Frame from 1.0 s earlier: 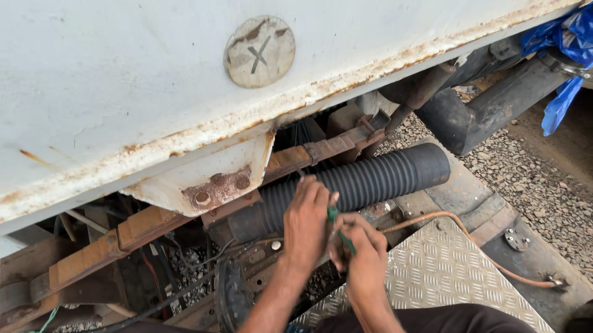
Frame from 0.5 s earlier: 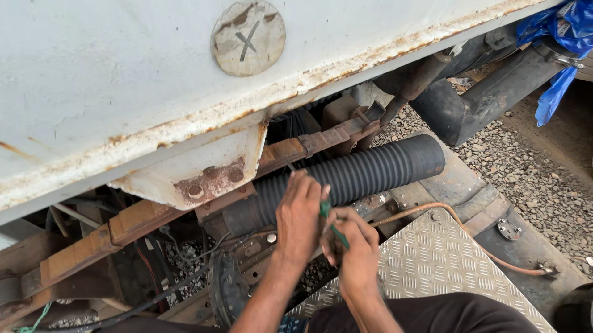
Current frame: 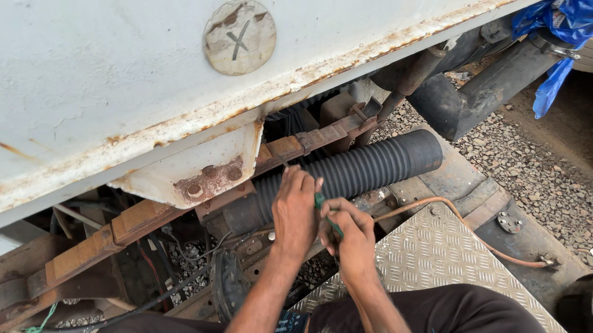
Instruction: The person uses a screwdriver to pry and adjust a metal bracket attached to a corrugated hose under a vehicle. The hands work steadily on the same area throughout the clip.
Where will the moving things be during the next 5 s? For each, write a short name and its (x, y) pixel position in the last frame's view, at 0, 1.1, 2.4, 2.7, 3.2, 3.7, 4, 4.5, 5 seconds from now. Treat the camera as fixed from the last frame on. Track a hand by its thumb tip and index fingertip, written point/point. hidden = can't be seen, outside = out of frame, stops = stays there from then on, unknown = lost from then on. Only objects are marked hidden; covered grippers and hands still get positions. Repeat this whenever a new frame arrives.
green-handled screwdriver: (318, 200) (328, 206) (328, 212) stops
left hand: (320, 183)/(311, 183) (330, 191)/(318, 192) (333, 197)/(322, 200) (333, 198)/(321, 199) (332, 198)/(320, 195) (332, 201)/(322, 201) (327, 196)/(318, 197) (328, 197)/(321, 193) (327, 193)/(318, 192)
right hand: (335, 213)/(322, 217) (348, 220)/(336, 225) (346, 228)/(332, 229) (346, 228)/(333, 230) (346, 227)/(332, 229) (342, 236)/(330, 235) (341, 237)/(328, 236) (342, 233)/(329, 232) (345, 232)/(332, 231)

